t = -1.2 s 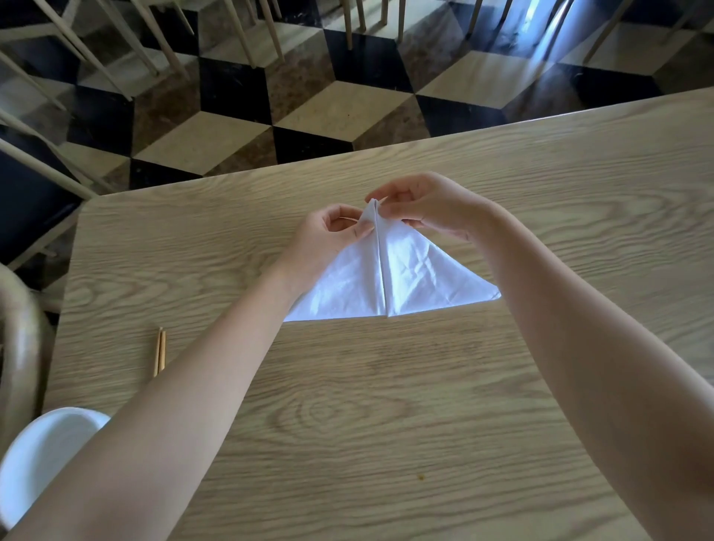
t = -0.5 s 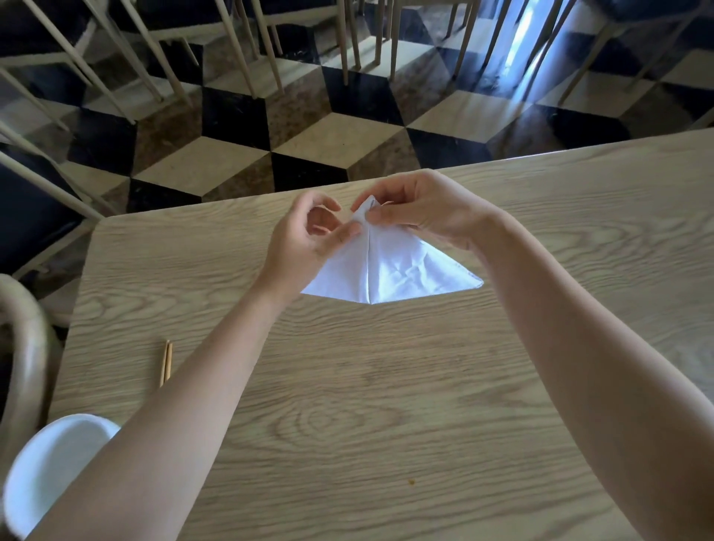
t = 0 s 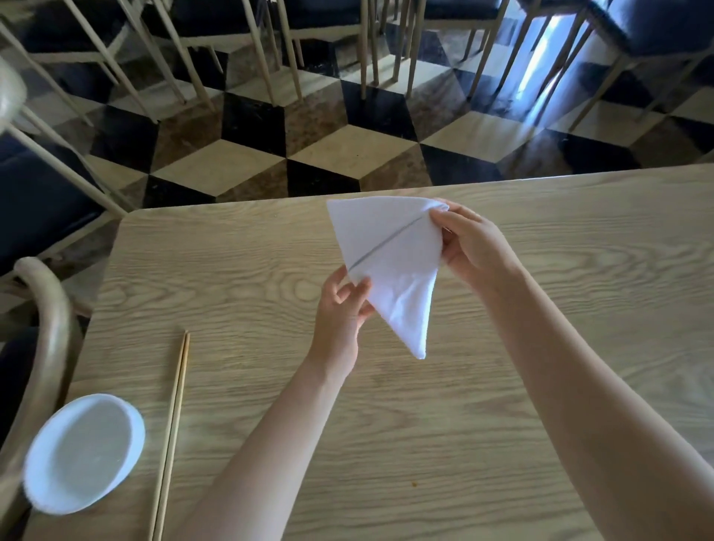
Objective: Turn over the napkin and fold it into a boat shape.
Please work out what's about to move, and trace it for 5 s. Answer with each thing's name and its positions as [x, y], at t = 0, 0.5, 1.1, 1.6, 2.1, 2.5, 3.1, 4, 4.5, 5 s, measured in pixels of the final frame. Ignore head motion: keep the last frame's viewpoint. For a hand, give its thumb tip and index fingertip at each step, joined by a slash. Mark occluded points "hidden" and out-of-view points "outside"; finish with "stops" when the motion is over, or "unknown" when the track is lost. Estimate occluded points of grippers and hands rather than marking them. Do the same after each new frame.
white cloth napkin: [390, 257] [389, 272] [393, 275] [385, 306] [374, 327] [373, 326] [375, 327] [375, 327] [387, 329] [394, 328]
left hand: [373, 277]/[356, 268] [356, 282]/[355, 239] [371, 271]/[369, 258] [378, 343]/[378, 334] [329, 341]/[331, 333] [316, 356]/[317, 340] [291, 348]/[294, 337] [356, 324]/[342, 297] [388, 319]/[374, 311] [386, 324]/[371, 349]
right hand: [430, 213]/[419, 210] [454, 250]/[451, 241] [445, 274]/[440, 256] [439, 300]/[432, 305] [435, 343]/[438, 328] [437, 350]/[437, 330] [451, 350]/[448, 331] [421, 343]/[416, 313] [390, 325]/[389, 320] [410, 340]/[423, 354]

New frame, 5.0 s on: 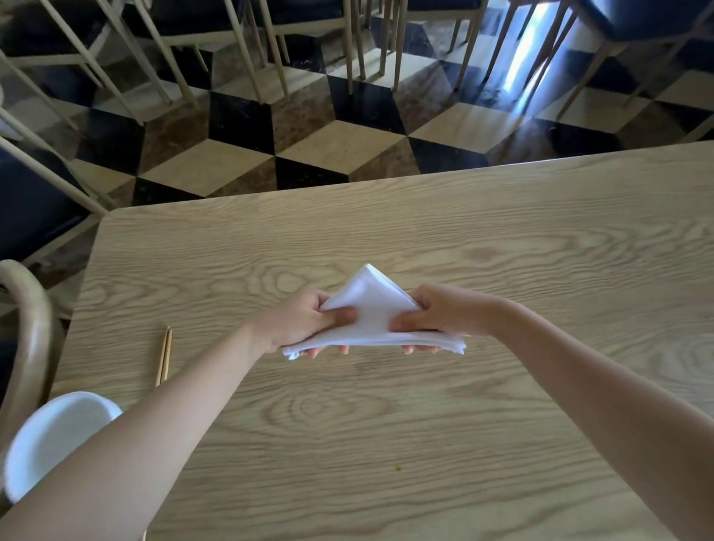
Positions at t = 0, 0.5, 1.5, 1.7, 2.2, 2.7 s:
white cloth napkin: [371, 313] [354, 308] [237, 387] [239, 398] [258, 403] [251, 414]
left hand: [364, 310]/[349, 336] [340, 302]/[317, 322] [230, 442]/[225, 444] [234, 478]/[213, 465] [254, 489]/[229, 488] [260, 499]/[236, 499]
right hand: [388, 325]/[401, 339] [401, 334]/[421, 342] [263, 377]/[241, 349] [264, 365]/[258, 342] [302, 365]/[303, 355] [222, 361]/[235, 360]

